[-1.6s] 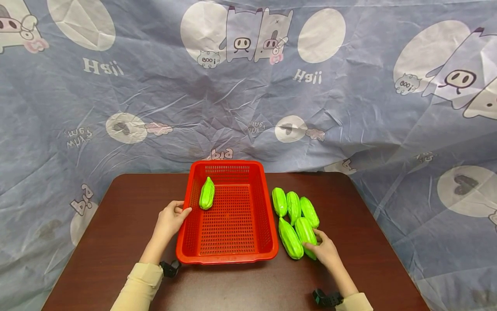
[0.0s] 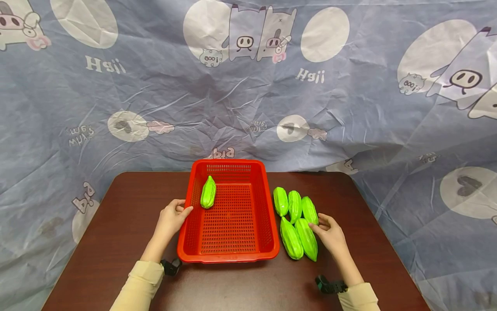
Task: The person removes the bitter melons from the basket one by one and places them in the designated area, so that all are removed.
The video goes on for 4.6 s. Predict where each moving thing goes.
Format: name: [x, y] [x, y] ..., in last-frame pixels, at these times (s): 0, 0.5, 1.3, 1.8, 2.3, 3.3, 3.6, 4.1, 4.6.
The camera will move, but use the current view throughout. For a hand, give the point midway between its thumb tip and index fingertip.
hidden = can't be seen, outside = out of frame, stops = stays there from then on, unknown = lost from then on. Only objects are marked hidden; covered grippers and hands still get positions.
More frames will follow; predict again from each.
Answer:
right hand: [320, 219] [312, 208] [280, 192] [260, 185] [243, 179] [224, 178] [221, 178] [218, 181] [216, 186]

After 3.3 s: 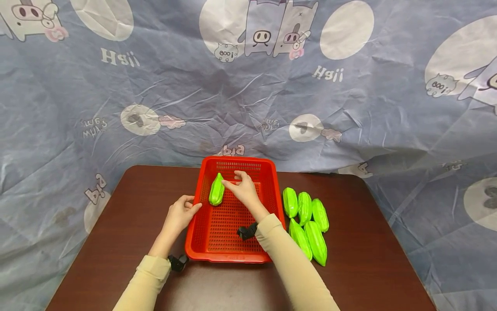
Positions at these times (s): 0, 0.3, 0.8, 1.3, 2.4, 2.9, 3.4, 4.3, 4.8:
right hand: [234, 176] [231, 176] [228, 180] [226, 184] [222, 192] [222, 193] [222, 194] [226, 191] [228, 189]

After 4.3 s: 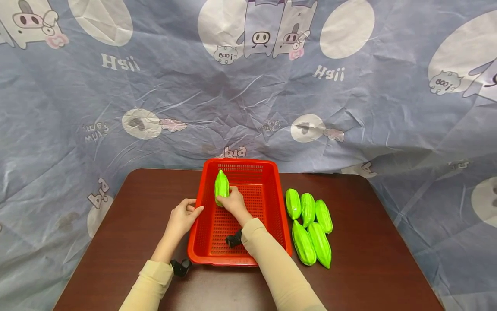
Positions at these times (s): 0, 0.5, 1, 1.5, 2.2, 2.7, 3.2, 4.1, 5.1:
green bitter melon: [221, 187] [223, 186] [225, 184] [232, 179] [250, 178] [263, 180] [278, 184] [312, 198] [341, 224]
right hand: [228, 193] [230, 192] [233, 188] [240, 184] [258, 184] [271, 186] [287, 190] [322, 202] [349, 232]

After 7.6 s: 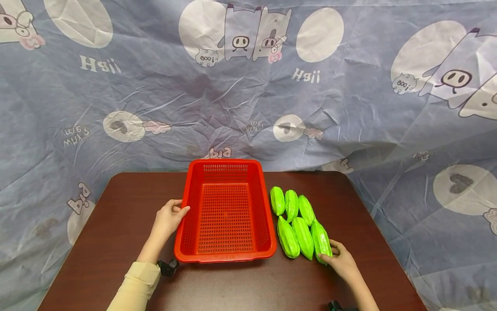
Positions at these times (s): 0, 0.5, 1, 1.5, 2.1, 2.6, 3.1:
right hand: [329, 247] [330, 247] [330, 246] [330, 244] [329, 232] [317, 210] [296, 193]

